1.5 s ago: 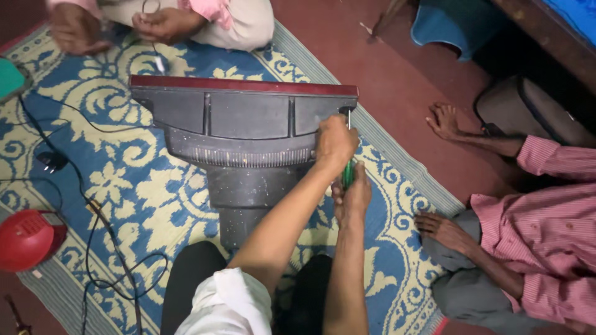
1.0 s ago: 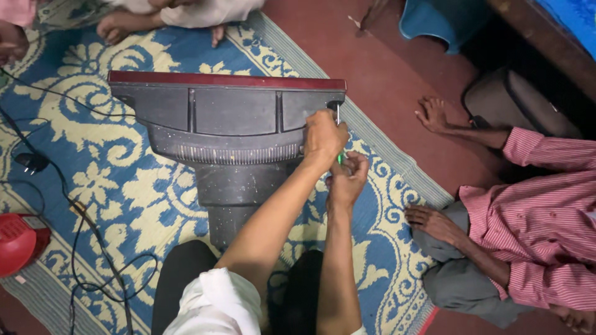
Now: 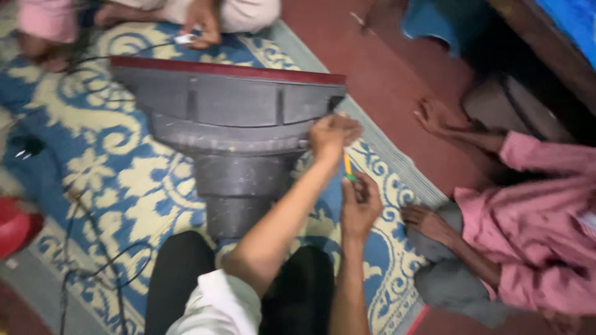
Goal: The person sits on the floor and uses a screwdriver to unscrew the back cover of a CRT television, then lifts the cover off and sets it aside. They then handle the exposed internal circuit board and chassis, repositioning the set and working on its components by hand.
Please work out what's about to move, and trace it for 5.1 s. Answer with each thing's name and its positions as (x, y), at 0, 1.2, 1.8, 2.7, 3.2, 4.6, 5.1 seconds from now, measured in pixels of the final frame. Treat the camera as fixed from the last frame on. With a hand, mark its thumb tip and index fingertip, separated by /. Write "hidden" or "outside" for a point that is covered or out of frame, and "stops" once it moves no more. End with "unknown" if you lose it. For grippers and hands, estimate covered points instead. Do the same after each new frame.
green and yellow screwdriver: (348, 169) (163, 130) (161, 132) (162, 133) (159, 131) (164, 136) (151, 136)
left hand: (350, 118)/(353, 120) (166, 96)/(171, 93) (166, 95)/(170, 94) (167, 97)/(173, 97) (165, 95)/(170, 94) (165, 99)/(172, 99) (154, 101)/(159, 100)
right hand: (347, 182)/(356, 175) (145, 134)/(145, 120) (144, 136)/(144, 122) (148, 141)/(154, 126) (151, 135)/(146, 126) (156, 145)/(160, 131) (146, 148)/(151, 132)

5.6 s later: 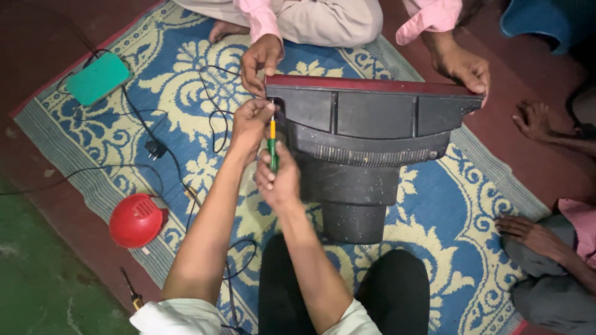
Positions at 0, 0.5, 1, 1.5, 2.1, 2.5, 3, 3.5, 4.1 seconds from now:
left hand: (272, 106)/(274, 107) (281, 112)/(275, 114) (279, 106)/(279, 109) (282, 106)/(281, 113) (285, 110)/(281, 117) (282, 106)/(282, 109) (284, 100)/(287, 101) stops
right hand: (280, 144)/(269, 138) (272, 138)/(273, 132) (273, 138)/(273, 129) (272, 142)/(275, 142) (272, 149)/(281, 144) (278, 149)/(278, 146) (287, 146)/(271, 152) (273, 148)/(280, 145) (277, 153)/(283, 149)

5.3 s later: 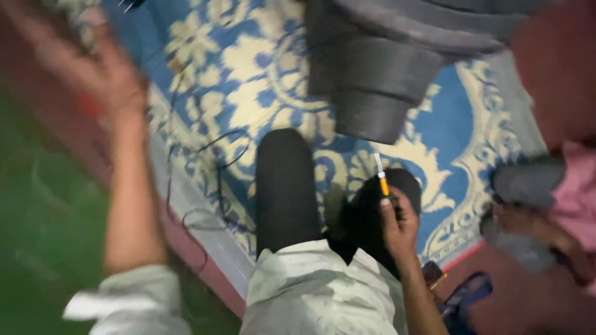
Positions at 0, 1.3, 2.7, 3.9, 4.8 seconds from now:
green and yellow screwdriver: (385, 190) (453, 208) (423, 52) (417, 46) (406, 49)
left hand: (100, 19)/(36, 9) (205, 131)/(194, 122) (399, 81)/(406, 25) (411, 74)/(419, 19) (410, 83)/outside
right hand: (384, 202)/(386, 190) (448, 212)/(443, 210) (423, 56)/(428, 48) (415, 53)/(417, 47) (404, 54)/(410, 46)

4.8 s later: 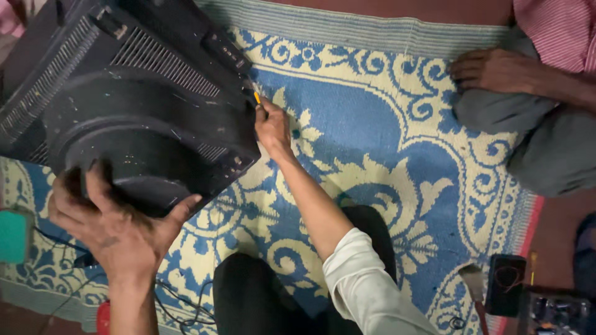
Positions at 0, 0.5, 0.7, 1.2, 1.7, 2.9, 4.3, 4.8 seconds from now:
green and yellow screwdriver: (258, 100) (252, 97) (252, 97) (252, 95) (252, 93) (253, 97) (270, 87) (269, 86)
left hand: (197, 198)/(96, 169) (194, 198)/(91, 169) (194, 198)/(92, 168) (193, 200)/(96, 169) (194, 200)/(96, 171) (191, 203)/(98, 172) (196, 191)/(112, 167) (195, 193)/(114, 163)
right hand: (259, 105)/(259, 93) (254, 104)/(254, 92) (254, 105)/(254, 93) (254, 104)/(254, 92) (256, 98)/(256, 92) (253, 105)/(256, 94) (280, 84)/(275, 87) (289, 81)/(282, 87)

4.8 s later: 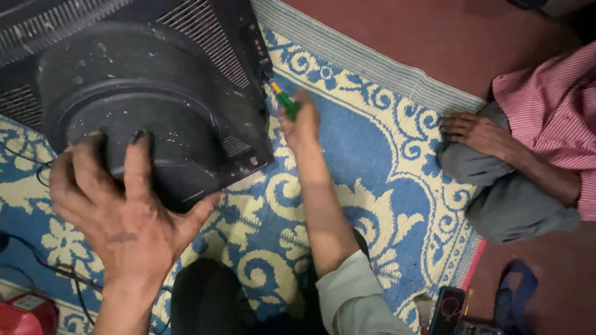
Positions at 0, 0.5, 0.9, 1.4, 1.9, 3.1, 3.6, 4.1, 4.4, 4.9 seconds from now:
green and yellow screwdriver: (278, 92) (278, 96) (278, 96) (279, 96) (280, 95) (277, 97) (285, 107) (329, 206) (314, 239) (206, 235)
left hand: (218, 191)/(141, 138) (221, 194)/(142, 138) (208, 211)/(143, 164) (215, 286)/(190, 266) (227, 282)/(186, 262) (226, 280)/(187, 260) (225, 278)/(187, 260) (271, 209)/(280, 204) (270, 206)/(273, 199) (149, 269)/(146, 267)
right hand: (300, 93)/(290, 97) (292, 96)/(286, 102) (291, 101)/(287, 109) (290, 104)/(286, 108) (293, 97)/(296, 96) (283, 109)/(284, 116) (288, 122)/(295, 112) (336, 223)/(344, 211) (321, 262)/(324, 249) (216, 248)/(217, 236)

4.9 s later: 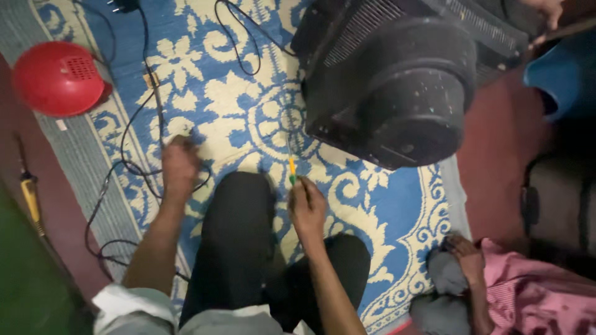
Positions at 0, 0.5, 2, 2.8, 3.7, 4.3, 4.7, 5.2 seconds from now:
green and yellow screwdriver: (292, 170) (300, 86) (306, 79) stops
left hand: (198, 145)/(194, 141) (216, 122)/(211, 111) (310, 56)/(311, 52) (313, 44)/(312, 40) (310, 48)/(310, 45) stops
right hand: (295, 185)/(294, 177) (293, 94)/(298, 96) (299, 91)/(308, 84) (304, 84)/(296, 84) (310, 86)/(301, 87) (311, 85)/(301, 86) (312, 83)/(302, 85) (313, 77)/(302, 79)

